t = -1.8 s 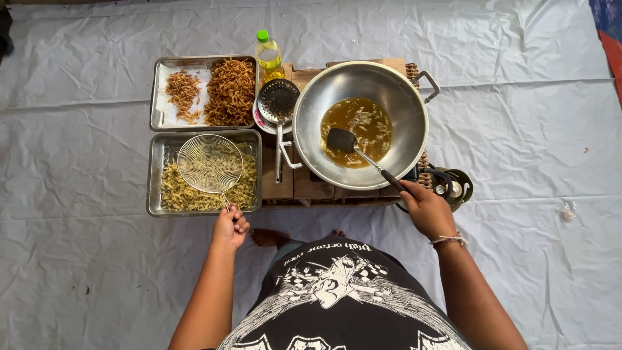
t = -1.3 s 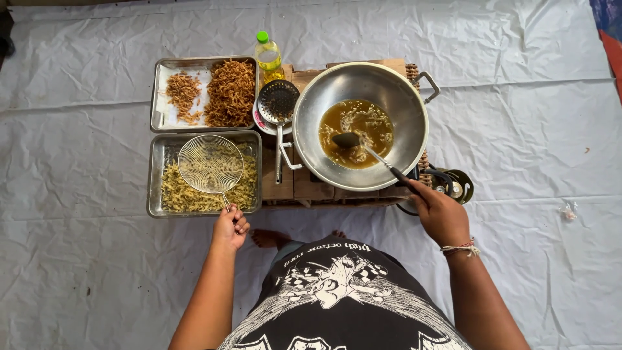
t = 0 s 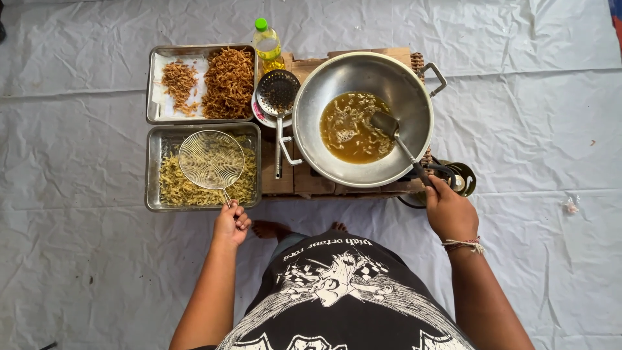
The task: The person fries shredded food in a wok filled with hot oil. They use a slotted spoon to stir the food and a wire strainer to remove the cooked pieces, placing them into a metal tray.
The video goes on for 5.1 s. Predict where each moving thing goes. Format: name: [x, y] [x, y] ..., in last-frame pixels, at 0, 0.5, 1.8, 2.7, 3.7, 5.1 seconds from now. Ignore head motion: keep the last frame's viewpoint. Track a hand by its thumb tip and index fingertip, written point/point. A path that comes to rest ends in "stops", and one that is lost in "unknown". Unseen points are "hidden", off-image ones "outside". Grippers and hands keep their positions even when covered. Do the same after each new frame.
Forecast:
metal spatula with black handle: [401, 145] [385, 159] [414, 117] [377, 133] [360, 154] [374, 132]
right hand: [427, 188]/[429, 179] [416, 204]/[421, 202] [431, 172]/[439, 168] [399, 175]/[406, 173] [396, 188]/[398, 187] [398, 166]/[402, 164]

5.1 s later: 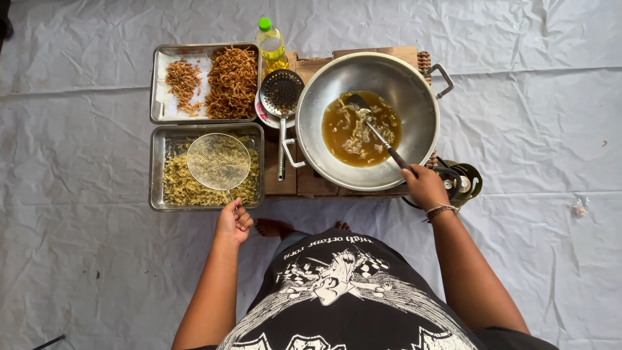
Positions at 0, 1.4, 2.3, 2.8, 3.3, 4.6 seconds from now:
metal spatula with black handle: [377, 135] [401, 133] [397, 138] [387, 153] [373, 162] [419, 114]
right hand: [401, 171]/[405, 168] [428, 188]/[435, 178] [418, 181]/[425, 178] [412, 191]/[418, 188] [404, 198]/[407, 196] [437, 169]/[445, 158]

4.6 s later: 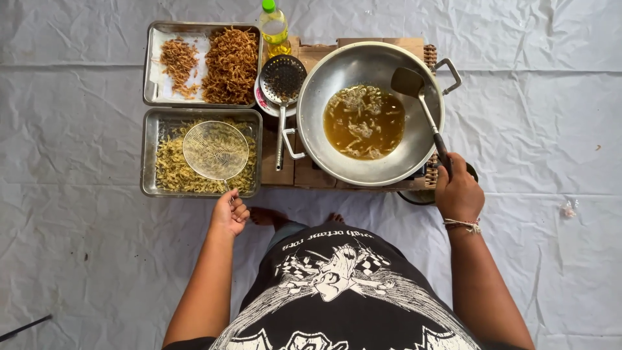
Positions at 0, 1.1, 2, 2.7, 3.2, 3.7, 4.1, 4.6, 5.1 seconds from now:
metal spatula with black handle: [426, 111] [379, 148] [378, 162] [387, 140] [400, 135] [359, 136] [355, 138] [365, 127] [344, 108]
round wire mesh strainer: [217, 156] [223, 148] [223, 150] [190, 142] [221, 104] [362, 107] [378, 114] [383, 105] [416, 79]
left hand: [237, 189]/[236, 195] [241, 183]/[239, 189] [242, 185]/[240, 191] [217, 181]/[224, 187] [252, 162]/[262, 165] [365, 175]/[367, 187] [377, 179]/[378, 196] [376, 171]/[380, 187] [366, 162]/[371, 168]
right hand: [440, 168]/[449, 157] [414, 191]/[416, 181] [423, 210]/[422, 197] [422, 204]/[426, 186] [421, 198]/[426, 183] [374, 195]/[382, 179] [370, 201]/[377, 189] [366, 196]/[366, 193] [404, 171]/[399, 166]

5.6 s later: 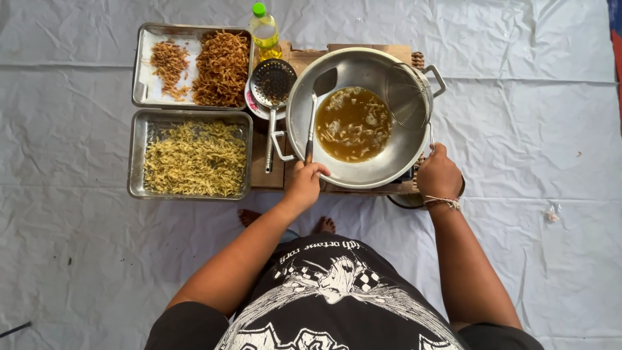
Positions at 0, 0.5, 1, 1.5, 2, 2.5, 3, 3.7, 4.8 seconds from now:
metal spatula with black handle: [313, 119] [313, 116] [308, 116] [305, 121] [306, 130] [304, 129] [305, 124] [294, 115] [299, 114]
round wire mesh strainer: [410, 101] [387, 93] [362, 107] [373, 115] [390, 83] [384, 109] [364, 135] [377, 126] [351, 109]
small batch of fried shreds: [354, 123] [354, 123] [348, 113] [361, 115] [382, 80] [368, 107] [350, 128] [363, 117] [336, 109]
left hand: [318, 173]/[328, 176] [314, 173]/[328, 176] [308, 175]/[323, 178] [305, 180]/[320, 182] [305, 185]/[319, 188] [304, 184]/[321, 188] [302, 181]/[316, 185] [278, 172]/[291, 179] [288, 172]/[302, 179]
right hand: [434, 155]/[434, 152] [410, 145]/[407, 140] [391, 146]/[385, 144] [410, 158]/[402, 155] [434, 118]/[430, 113] [433, 139]/[428, 134] [398, 173]/[395, 174] [398, 181]/[390, 186] [379, 151]/[382, 157]

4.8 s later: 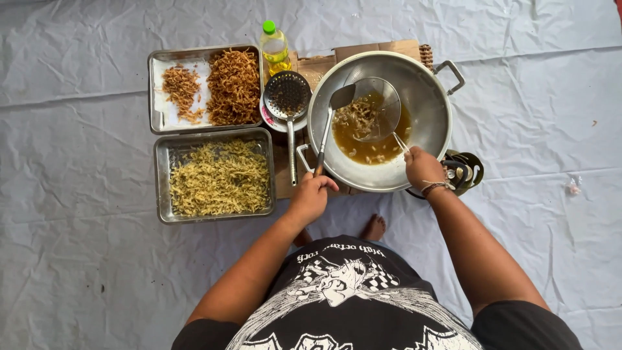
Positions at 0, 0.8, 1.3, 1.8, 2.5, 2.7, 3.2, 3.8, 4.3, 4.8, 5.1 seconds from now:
round wire mesh strainer: [372, 115] [402, 127] [412, 115] [412, 115] [431, 101] [423, 106] [379, 133] [400, 116] [414, 115] [375, 130] [365, 133]
small batch of fried shreds: [358, 117] [383, 122] [391, 110] [394, 107] [423, 96] [420, 100] [363, 136] [386, 114] [412, 112] [363, 127] [352, 131]
right hand: [406, 153]/[408, 159] [426, 176]/[418, 181] [434, 172]/[427, 176] [436, 172]/[429, 177] [456, 151]/[451, 161] [453, 150]/[456, 161] [409, 171]/[407, 178] [433, 162]/[428, 168] [446, 158]/[449, 168] [402, 168]/[401, 174] [396, 170]/[391, 178]

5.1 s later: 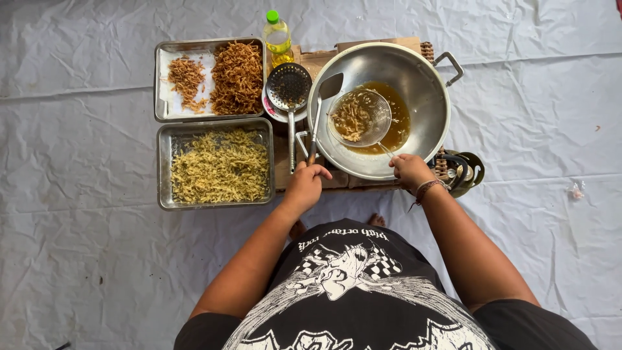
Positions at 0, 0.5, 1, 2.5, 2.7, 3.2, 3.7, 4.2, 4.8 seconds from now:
round wire mesh strainer: [363, 122] [393, 100] [408, 96] [416, 113] [426, 107] [393, 105] [366, 125] [376, 121] [410, 105]
small batch of fried shreds: [351, 120] [379, 95] [393, 89] [404, 109] [419, 102] [388, 101] [356, 123] [359, 120] [408, 102]
right hand: [394, 158]/[389, 166] [422, 149]/[415, 156] [431, 153]/[423, 157] [441, 159]/[433, 166] [447, 152]/[442, 162] [422, 142]/[426, 152] [399, 161]/[397, 169] [413, 161]/[408, 167] [444, 146]/[448, 153]

